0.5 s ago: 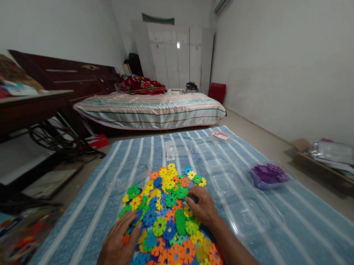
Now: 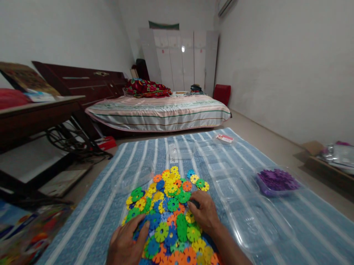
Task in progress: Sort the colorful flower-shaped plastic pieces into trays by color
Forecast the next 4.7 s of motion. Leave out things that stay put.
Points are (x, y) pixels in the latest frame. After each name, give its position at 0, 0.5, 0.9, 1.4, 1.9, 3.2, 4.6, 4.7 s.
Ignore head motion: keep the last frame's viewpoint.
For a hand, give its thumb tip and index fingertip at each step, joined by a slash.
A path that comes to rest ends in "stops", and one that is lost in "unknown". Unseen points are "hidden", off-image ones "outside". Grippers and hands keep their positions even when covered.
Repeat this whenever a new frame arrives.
left hand: (147, 223)/(145, 217) (182, 172)/(184, 168) (194, 155)/(197, 150) (197, 154)/(199, 156) (200, 160)/(200, 156) (186, 180)/(187, 178) (132, 231)/(135, 223) (132, 231)/(136, 223)

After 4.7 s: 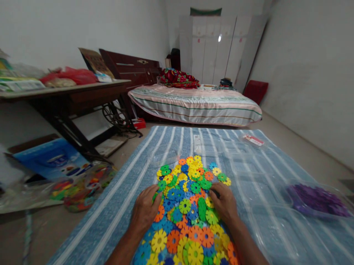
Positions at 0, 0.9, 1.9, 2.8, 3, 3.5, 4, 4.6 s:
clear plastic tray: (163, 158) (161, 161) (177, 155) stops
left hand: (160, 194)/(162, 189) (150, 172)/(147, 163) (164, 166)/(163, 159) (160, 182)/(162, 181) (161, 181)/(162, 181) (167, 180)/(167, 180) (173, 177)/(174, 176) (171, 177)/(174, 177)

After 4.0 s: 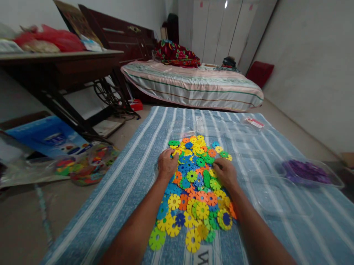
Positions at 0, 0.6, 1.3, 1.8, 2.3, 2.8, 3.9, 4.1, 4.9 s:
yellow flower piece: hidden hidden (206, 211) (207, 216) (241, 194) (268, 195) stops
yellow flower piece: (225, 219) (225, 219) (225, 219) (225, 219) (225, 219) (225, 219) (226, 217) (225, 216) (227, 206)
right hand: (214, 164)/(212, 166) (216, 164)/(214, 167) (206, 216)/(205, 203) (209, 214)/(206, 213) (246, 198)/(244, 196) (233, 212)/(226, 210) (232, 225)/(226, 217) (232, 224)/(225, 215) (234, 212)/(232, 215)

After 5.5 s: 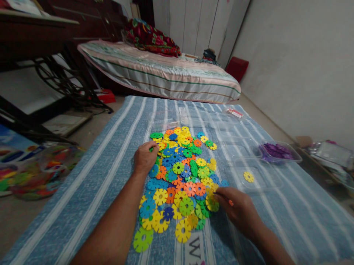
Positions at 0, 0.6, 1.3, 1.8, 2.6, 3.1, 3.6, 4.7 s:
yellow flower piece: (213, 196) (239, 183) (256, 179) stops
orange flower piece: (231, 202) (231, 202) (228, 203) (225, 204) (236, 161) (236, 149) stops
lime green flower piece: hidden (213, 203) (213, 203) (213, 203) (213, 203) (213, 203) (214, 204) (221, 189)
right hand: (217, 196)/(214, 198) (244, 183)/(238, 181) (227, 205)/(223, 207) (224, 204)/(220, 206) (234, 162)/(231, 161) (204, 188)/(202, 190) (213, 214)/(206, 200) (252, 171)/(251, 169)

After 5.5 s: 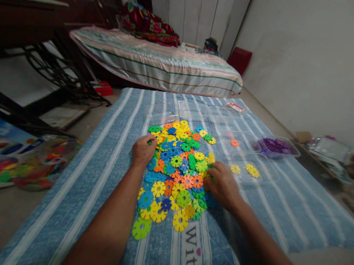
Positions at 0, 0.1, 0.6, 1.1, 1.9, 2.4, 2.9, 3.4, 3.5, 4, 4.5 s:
yellow flower piece: (208, 175) (208, 175) (222, 169) (243, 172) stops
light blue flower piece: hidden hidden hidden hidden hidden hidden hidden hidden (223, 179) (220, 179) (216, 174)
right hand: (206, 178)/(205, 175) (207, 177)/(206, 177) (227, 168)/(227, 171) (220, 184)/(215, 182) (219, 183)/(215, 188) (218, 193)/(213, 193) (220, 195)/(218, 200) (236, 181)/(230, 182) (228, 186)/(224, 189) (218, 189)/(217, 187) (221, 174)/(220, 180)

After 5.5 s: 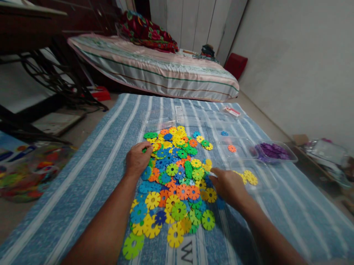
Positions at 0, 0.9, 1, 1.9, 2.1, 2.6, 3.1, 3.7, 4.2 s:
light blue flower piece: (211, 174) (224, 139) (230, 125) (226, 134) stops
right hand: (213, 177)/(211, 175) (227, 139)/(227, 139) (234, 126)/(236, 125) (203, 176)/(201, 170) (194, 177)/(195, 172) (190, 175)/(195, 175) (191, 173)/(194, 173) (188, 173)/(192, 171) (191, 170)/(192, 173)

